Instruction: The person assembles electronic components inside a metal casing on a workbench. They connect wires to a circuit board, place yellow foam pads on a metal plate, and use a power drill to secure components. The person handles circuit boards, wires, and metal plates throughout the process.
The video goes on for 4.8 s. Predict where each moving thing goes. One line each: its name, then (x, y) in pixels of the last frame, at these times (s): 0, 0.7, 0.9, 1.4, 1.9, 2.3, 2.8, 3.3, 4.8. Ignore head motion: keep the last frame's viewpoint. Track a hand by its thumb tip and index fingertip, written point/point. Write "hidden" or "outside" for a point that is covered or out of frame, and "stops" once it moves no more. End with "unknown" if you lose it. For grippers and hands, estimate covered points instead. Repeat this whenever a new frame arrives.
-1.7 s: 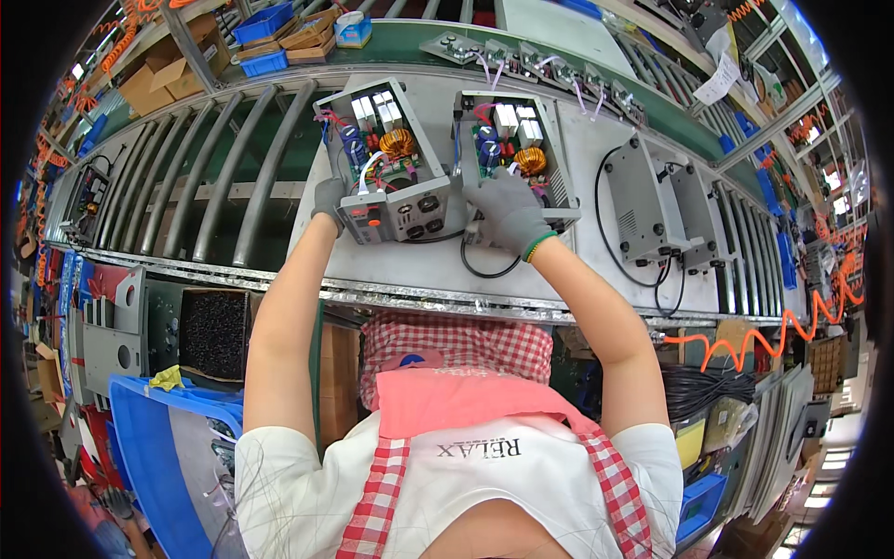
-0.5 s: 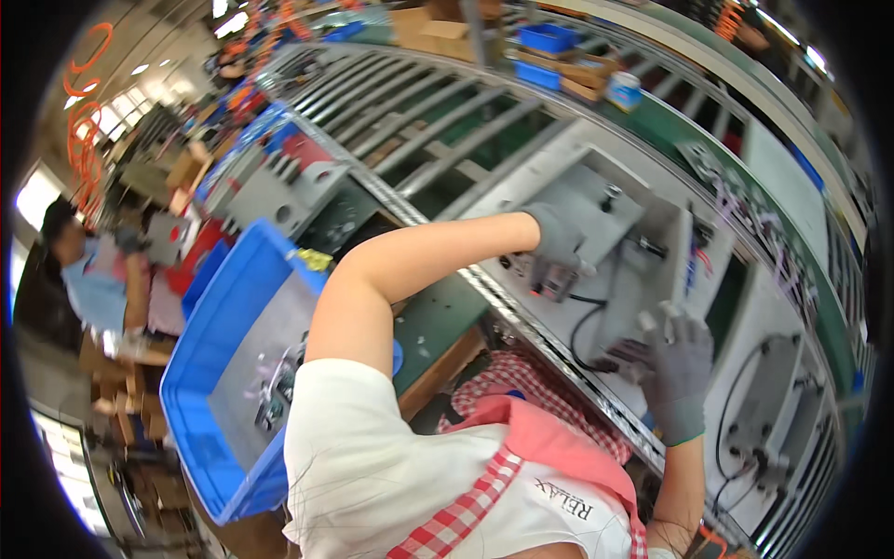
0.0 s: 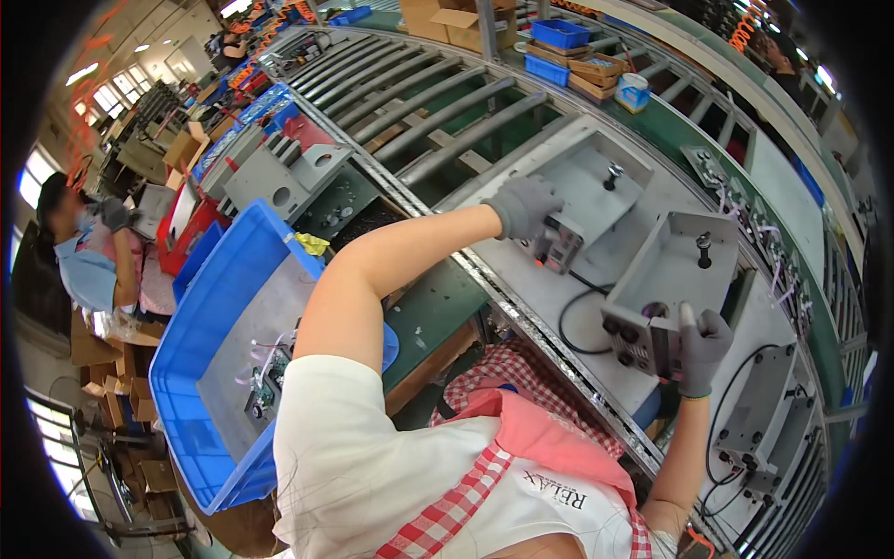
grey metal casing with control panel: (580, 203) (536, 133) (536, 133) (536, 133) hidden hidden hidden hidden hidden
grey metal casing with control panel: (670, 291) (645, 232) (612, 205) (641, 163) (641, 163) (641, 163) (641, 163) hidden hidden
white carrier board: (601, 273) (554, 219) (532, 196) (499, 142) (688, 207) (688, 207) (688, 207) (688, 207) hidden
white carrier board: (761, 419) (761, 419) (761, 419) (761, 419) (761, 419) (752, 424) (716, 382) (642, 301) (447, 112)
left hand: (552, 235)/(556, 210) (610, 340)/(612, 329) (585, 296)/(589, 280) (493, 198)/(489, 188) (689, 414)/(695, 405) (672, 459)/(689, 453) (630, 397)/(647, 392) (552, 319)/(550, 301) (475, 158)/(471, 156)
right hand: (681, 314)/(692, 337) (594, 255)/(592, 265) (556, 217)/(563, 217) (657, 411)/(659, 408) (751, 490)/(755, 490) (694, 478)/(702, 477) (704, 470)/(721, 486) (677, 420)/(698, 422) (638, 421)/(644, 414)

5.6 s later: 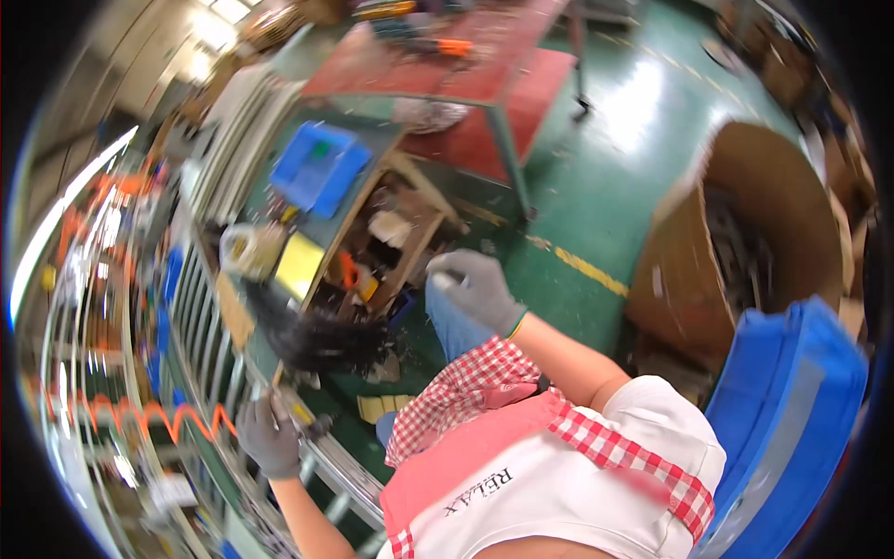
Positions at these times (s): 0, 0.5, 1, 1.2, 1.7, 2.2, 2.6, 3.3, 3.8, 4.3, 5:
grey metal plate with round hole: hidden hidden hidden (773, 237) (767, 266) (759, 229) (781, 151) (307, 66) (327, 183) (347, 196) (347, 196)
grey metal plate with round hole: hidden hidden hidden hidden (765, 251) (768, 234) (807, 165) outside (224, 98) (287, 168) (291, 163)
left hand: (273, 403)/(267, 394) (433, 341)/(432, 338) (482, 275)/(480, 277) (524, 264)/(521, 270) (532, 242)/(528, 250) (546, 241)/(541, 251) (625, 184)/(614, 191) (290, 104)/(297, 115) (332, 205)/(337, 197) (301, 249)/(309, 254) (303, 297)/(301, 285)
right hand: (442, 280)/(437, 270) (672, 239)/(691, 241) (686, 238)/(692, 255) (691, 212)/(694, 221) (754, 245)/(757, 247) (764, 246)/(766, 247) (801, 172)/(801, 172) outside (255, 87)/(261, 81) (316, 170)/(314, 168) (316, 174)/(320, 166)

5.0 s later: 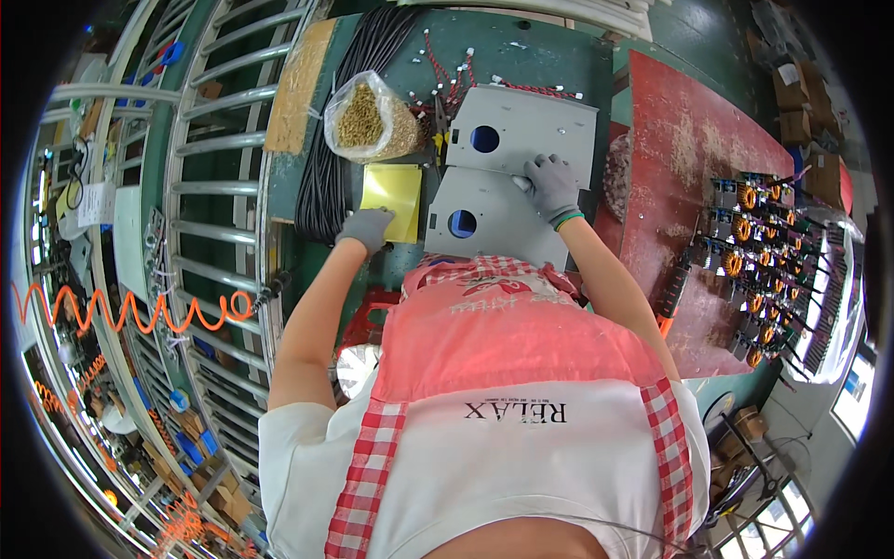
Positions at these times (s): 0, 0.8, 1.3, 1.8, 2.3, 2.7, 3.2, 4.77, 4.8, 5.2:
yellow insulating sheet: (391, 200) (521, 139) (541, 151) (641, 125) (539, 152) (540, 148) stops
yellow insulating sheet: hidden (394, 192) (394, 192) (394, 192) (394, 192) (394, 192) (394, 192) (335, 157) (320, 151) (311, 140)
left hand: (377, 233)/(386, 210) (484, 125)/(474, 118) (504, 129)/(493, 128) (478, 130)/(474, 129) (507, 134)/(497, 133) (506, 131)/(495, 129) (502, 131)/(491, 130) (302, 178)/(298, 175) (287, 174)/(287, 174) (290, 164)/(285, 169)
right hand: (517, 179)/(529, 173) (568, 142)/(577, 133) (581, 150)/(581, 153) (677, 128)/(676, 130) (578, 150)/(579, 146) (578, 148)/(582, 146) (577, 145)/(581, 145) (575, 191)/(569, 190) (575, 191)/(569, 190) (567, 191)/(560, 187)

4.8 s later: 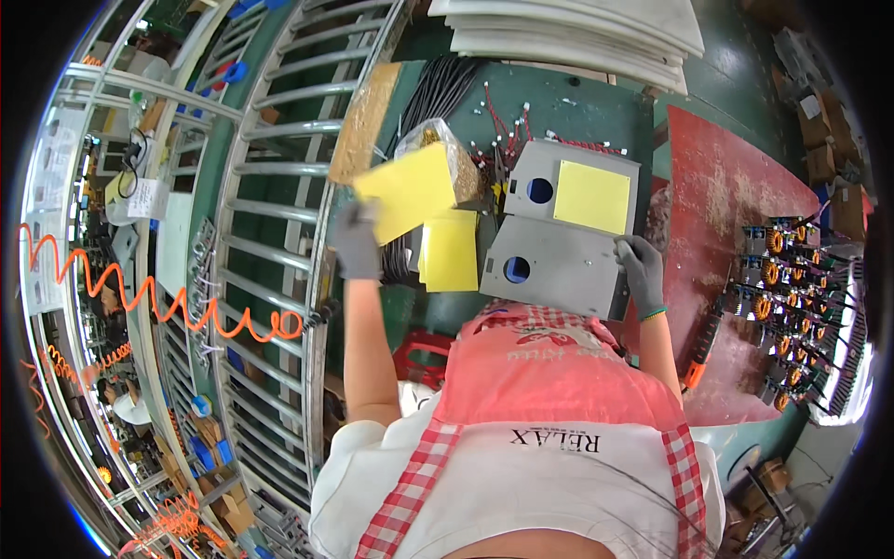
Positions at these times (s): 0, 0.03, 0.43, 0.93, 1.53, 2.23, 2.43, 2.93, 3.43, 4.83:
yellow insulating sheet: (405, 193) (391, 186) (388, 174) (570, 275) stops
white carrier board: (573, 20) (573, 20) (573, 20) (573, 20) (573, 20) (573, 20) (573, 20) outside outside (466, 70)
left hand: (371, 208)/(368, 206) (357, 203)/(356, 203) (364, 193)/(359, 198) (532, 258)/(527, 254) (534, 257)/(528, 254) (498, 143)/(494, 149) (513, 104)/(506, 110) (520, 113)/(511, 115) (541, 104)/(532, 106) (365, 95)/(368, 101)
right hand: (621, 241)/(616, 240) (621, 242)/(616, 240) (615, 241)/(608, 237) (610, 274)/(612, 266) (605, 277)/(608, 274) (683, 159)/(678, 163) (698, 67)/(699, 74) (690, 42)/(701, 56) (696, 66)/(706, 81) (702, 182)/(686, 185)

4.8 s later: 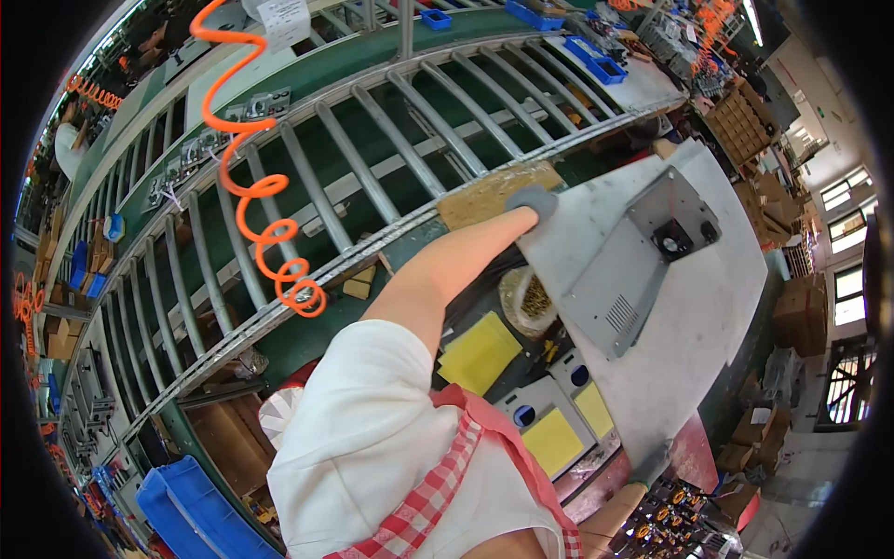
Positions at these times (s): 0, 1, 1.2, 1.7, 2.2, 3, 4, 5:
white carrier board: (650, 293) (315, 201) (307, 191) (298, 202) stops
grey metal cover with fan: (640, 266) (640, 266) (640, 266) (252, 230) (241, 229) (256, 249) (281, 159) (281, 159)
grey metal cover with fan: (267, 216) (267, 216) (267, 216) (267, 216) (267, 216) (267, 216) (250, 230) (249, 222)
left hand: (553, 197)/(541, 197) (234, 290)/(238, 302) (233, 282)/(231, 288) (279, 257)/(259, 254) (277, 338)/(291, 308) (248, 190)/(252, 181) (212, 212)/(208, 195) (222, 256)/(227, 248)
right hand: (669, 443)/(656, 437) (426, 189)/(442, 193) (407, 186)/(420, 184) (420, 247)/(420, 245) (509, 355)/(506, 351) (534, 376)/(530, 372) (524, 379)/(521, 376) (569, 450)/(570, 448)

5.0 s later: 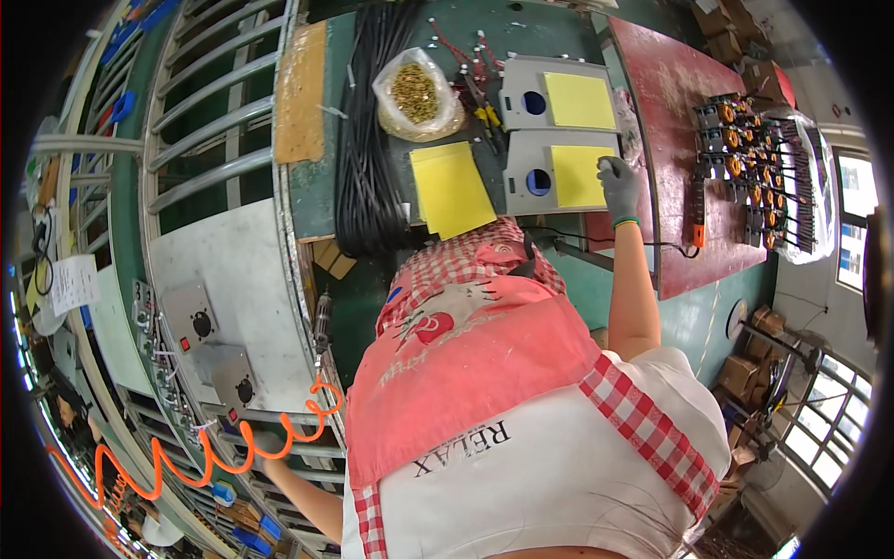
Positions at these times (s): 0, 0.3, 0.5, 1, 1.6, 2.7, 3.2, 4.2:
circuit board with copper coil: (726, 168) (726, 168) (728, 168) (732, 168) (678, 125) (574, 105) (567, 111) (560, 108)
left hand: (257, 408)/(252, 399) (352, 362)/(345, 355) (409, 297)/(404, 289) (565, 211)/(561, 204) (738, 134)/(731, 123) (538, 89)/(524, 97) stops
right hand: (604, 163)/(603, 160) (702, 168)/(705, 166) (759, 150)/(768, 157) (764, 152)/(755, 155) (769, 149)/(746, 119) (603, 123)/(607, 84) (597, 129)/(598, 99) (592, 130)/(593, 99)

